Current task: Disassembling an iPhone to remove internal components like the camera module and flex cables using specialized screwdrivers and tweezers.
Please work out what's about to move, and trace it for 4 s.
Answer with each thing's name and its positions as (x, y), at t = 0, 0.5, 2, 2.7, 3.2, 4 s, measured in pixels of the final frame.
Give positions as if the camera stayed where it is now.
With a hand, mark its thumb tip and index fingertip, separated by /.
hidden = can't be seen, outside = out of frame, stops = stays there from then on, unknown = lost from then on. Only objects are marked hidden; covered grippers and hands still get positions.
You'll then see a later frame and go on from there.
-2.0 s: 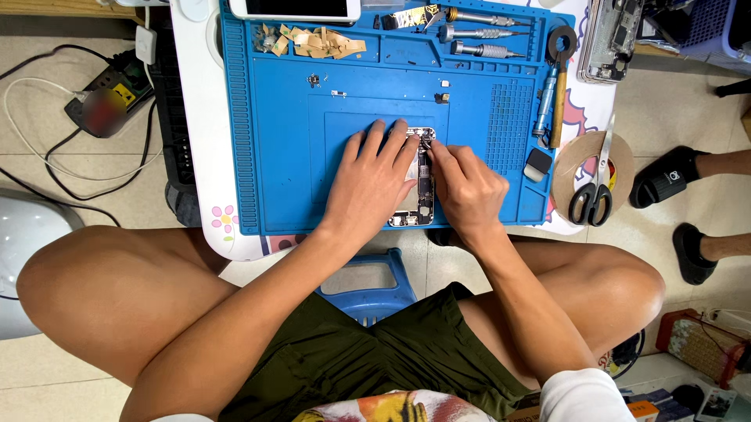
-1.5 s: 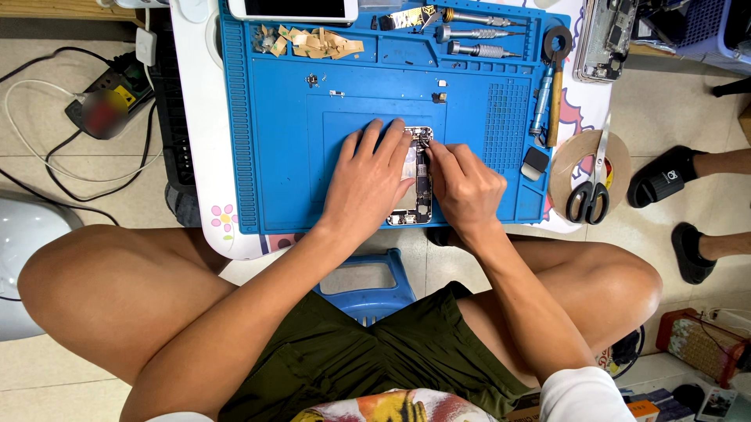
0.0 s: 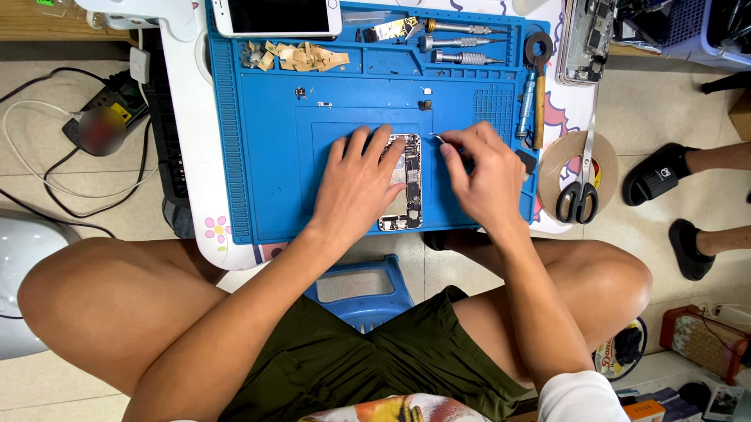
curved metal tweezers: (451, 145) (433, 146) (492, 124) (497, 140) stops
blue precision screwdriver: (527, 103) (527, 103) (527, 103) (529, 96) (542, 161) (481, 162)
left hand: (401, 187)/(400, 144) (400, 187)/(399, 143) (400, 185)/(403, 142) (408, 235)/(406, 162) (401, 234)/(401, 169) (405, 230)/(399, 175)
right hand: (446, 143)/(443, 138) (430, 139)/(424, 135) (488, 125)/(494, 117) (527, 106)/(533, 100) (533, 139)/(531, 140) (477, 150)/(478, 150)

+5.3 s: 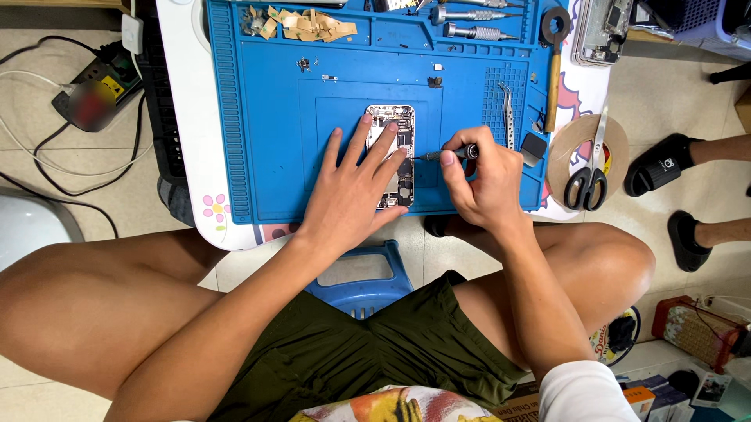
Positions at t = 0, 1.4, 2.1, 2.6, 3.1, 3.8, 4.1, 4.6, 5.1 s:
blue precision screwdriver: (453, 154) (443, 157) (430, 159) (433, 157) (437, 160) (436, 158) (465, 156) (506, 158) (490, 159)
left hand: (403, 213)/(402, 153) (404, 212)/(402, 152) (407, 213)/(404, 153) (407, 213)/(403, 153) (407, 214)/(402, 154) (404, 214)/(402, 152) (407, 211)/(402, 153) (414, 213)/(403, 154) (434, 196)/(429, 152)
right hand: (449, 151)/(452, 150) (425, 147)/(454, 160) (408, 170)/(427, 143) (428, 162)/(435, 152) (428, 163)/(437, 148) (419, 161)/(435, 143) (448, 149)/(459, 142) (497, 153)/(495, 148) (486, 152)/(482, 148)

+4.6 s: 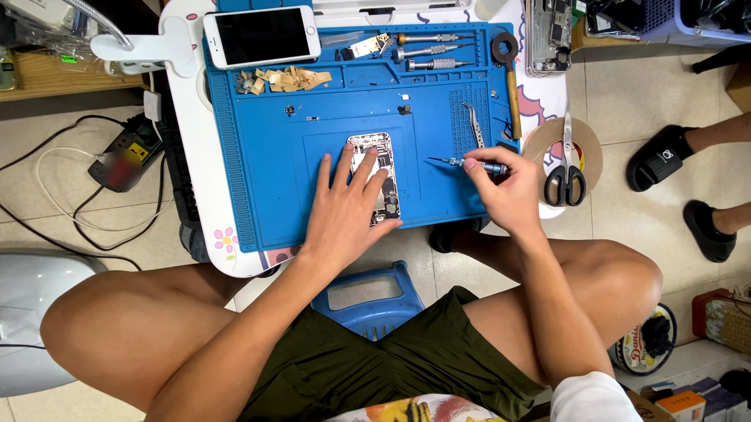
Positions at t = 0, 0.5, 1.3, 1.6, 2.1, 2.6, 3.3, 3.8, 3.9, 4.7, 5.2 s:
blue precision screwdriver: (475, 165) (465, 169) (464, 169) (464, 169) (493, 161) (494, 158) (491, 137) (445, 156) (441, 156) (451, 155) (514, 100)
left hand: (401, 226)/(384, 174) (418, 208)/(407, 170) (429, 207)/(420, 165) (428, 208)/(419, 162) (429, 208)/(422, 163) (428, 208)/(424, 157) (396, 212)/(381, 151) (391, 226)/(390, 166) (392, 227)/(392, 167) (393, 230)/(389, 168) (391, 229)/(375, 170)
right hand: (467, 162)/(464, 158) (460, 163)/(455, 160) (461, 166)/(455, 164) (461, 167)/(455, 164) (492, 153)/(485, 151) (491, 150)/(486, 147) (493, 147)/(488, 136) (423, 165)/(421, 158) (420, 165)/(418, 160) (439, 149)/(433, 137) (512, 109)/(520, 95)

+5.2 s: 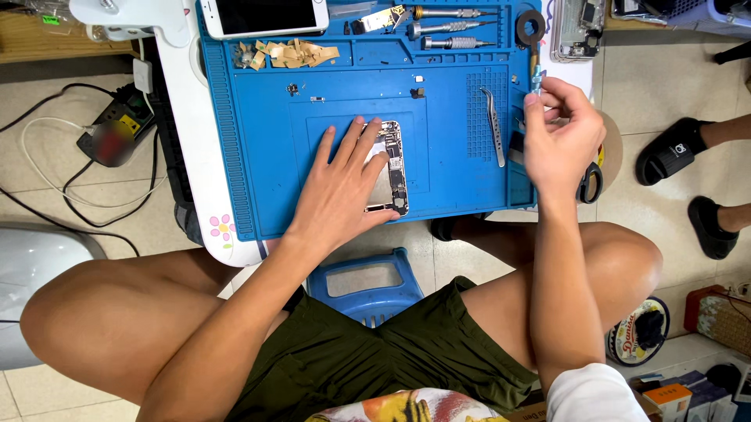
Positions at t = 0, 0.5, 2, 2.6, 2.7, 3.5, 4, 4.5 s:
curved metal tweezers: (495, 128) (495, 128) (435, 192) (430, 195) (430, 195) (435, 196) (419, 187) (417, 180)
blue precision screwdriver: (536, 89) (529, 78) (519, 92) stops
left hand: (396, 222)/(382, 158) (399, 218)/(383, 155) (391, 219)/(400, 167) stops
right hand: (532, 98)/(543, 84) (525, 77)/(531, 73) (423, 187)/(430, 189) (422, 190)/(425, 189) (421, 190)/(424, 189) (418, 189)/(424, 190) (423, 182)/(422, 188) (417, 172)/(415, 175)

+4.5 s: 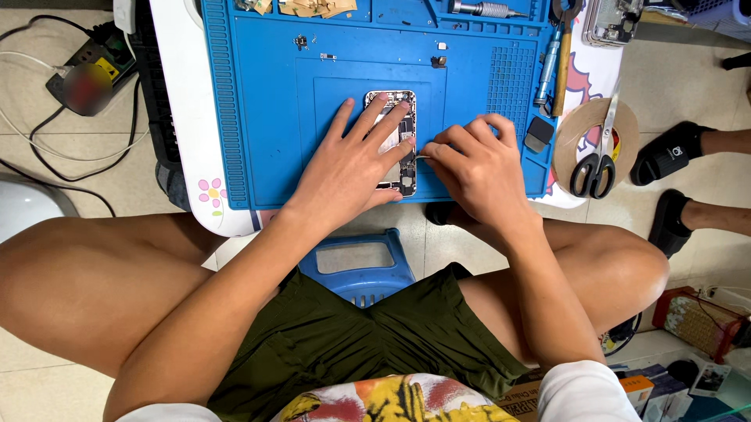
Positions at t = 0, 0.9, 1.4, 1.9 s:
curved metal tweezers: (429, 157) (431, 159) (443, 145) (432, 172)
left hand: (398, 199)/(411, 146) (398, 200)/(410, 146) (396, 199)/(413, 142) (391, 163)/(413, 136)
right hand: (430, 149)/(428, 152) (418, 156)/(423, 156) (435, 147)/(433, 145) (417, 178)/(424, 173)

